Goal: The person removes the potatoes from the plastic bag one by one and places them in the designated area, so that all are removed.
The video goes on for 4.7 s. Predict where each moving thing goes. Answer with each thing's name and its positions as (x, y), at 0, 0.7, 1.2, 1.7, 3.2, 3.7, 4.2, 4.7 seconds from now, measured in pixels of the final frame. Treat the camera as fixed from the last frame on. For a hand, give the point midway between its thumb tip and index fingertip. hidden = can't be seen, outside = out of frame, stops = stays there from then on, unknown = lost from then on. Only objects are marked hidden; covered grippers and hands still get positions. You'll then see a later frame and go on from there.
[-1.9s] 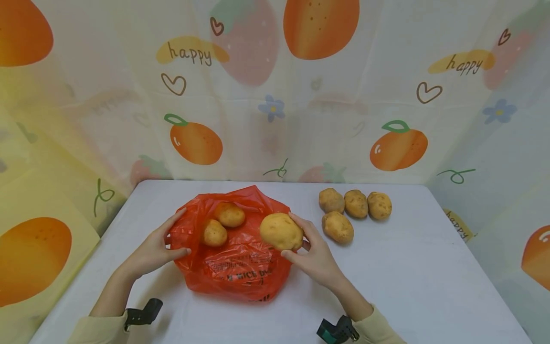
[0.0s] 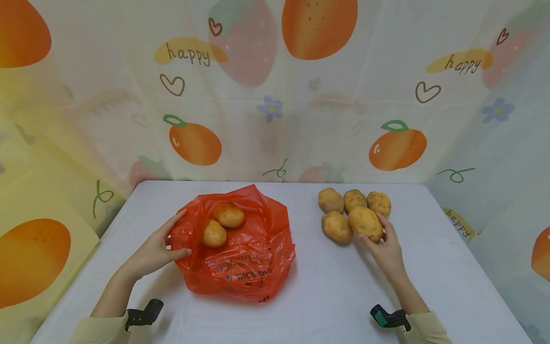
right hand: (362, 223) (365, 228) (366, 229) (364, 229) (365, 217) (344, 215) (318, 217) (294, 216)

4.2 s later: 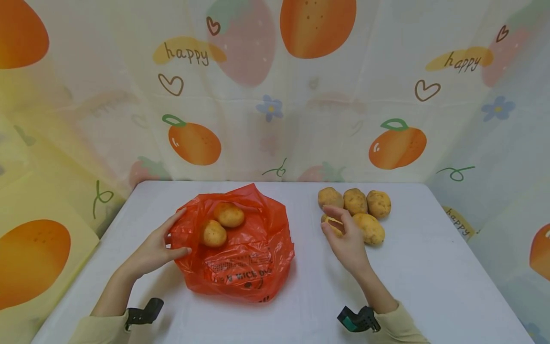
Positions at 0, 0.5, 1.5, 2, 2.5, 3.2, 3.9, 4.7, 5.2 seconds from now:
right hand: (318, 216) (293, 215) (246, 206) (224, 209) (212, 209) (211, 223) (205, 228) (205, 233) (208, 235)

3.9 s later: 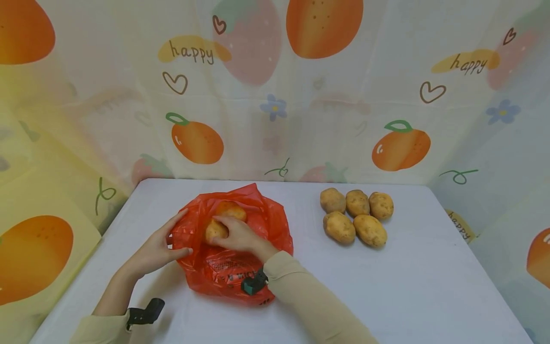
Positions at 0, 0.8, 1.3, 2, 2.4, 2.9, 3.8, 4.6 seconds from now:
right hand: (208, 227) (207, 232) (210, 234) (217, 234) (214, 235) (214, 235) (214, 229) (211, 230)

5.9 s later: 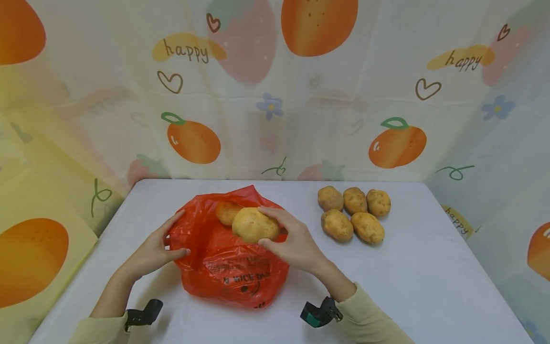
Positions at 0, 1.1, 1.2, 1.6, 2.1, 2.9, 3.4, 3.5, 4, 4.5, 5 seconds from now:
yellow potato: (255, 226) (308, 229) (311, 230) (325, 241) (337, 249) (344, 255) stops
right hand: (255, 226) (306, 232) (309, 233) (321, 240) (333, 249) (340, 254) (342, 252) (342, 253) (343, 250) (343, 240) (324, 234)

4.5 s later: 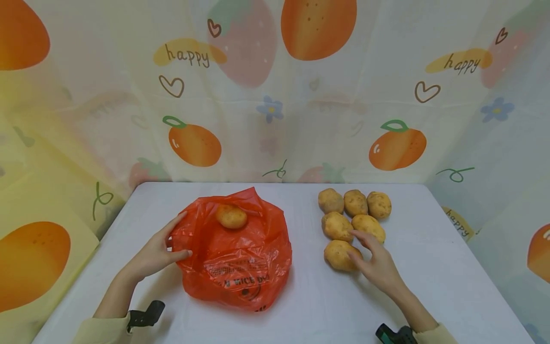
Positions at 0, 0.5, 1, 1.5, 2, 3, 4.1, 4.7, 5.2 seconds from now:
right hand: (343, 242) (324, 236) (298, 229) (273, 220) (246, 213) (231, 208) (233, 212) stops

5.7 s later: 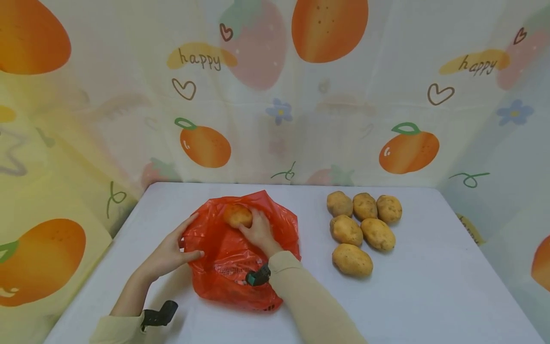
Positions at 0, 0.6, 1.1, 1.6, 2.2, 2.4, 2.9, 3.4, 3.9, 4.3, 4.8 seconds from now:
yellow potato: (238, 217) (235, 221) (234, 223) (238, 221) (251, 219) (262, 221) (295, 220) (329, 229) (356, 232) (377, 240) (393, 257)
right hand: (239, 215) (235, 217) (233, 219) (236, 219) (248, 220) (259, 222) (294, 223) (328, 233) (356, 237) (376, 245) (391, 258)

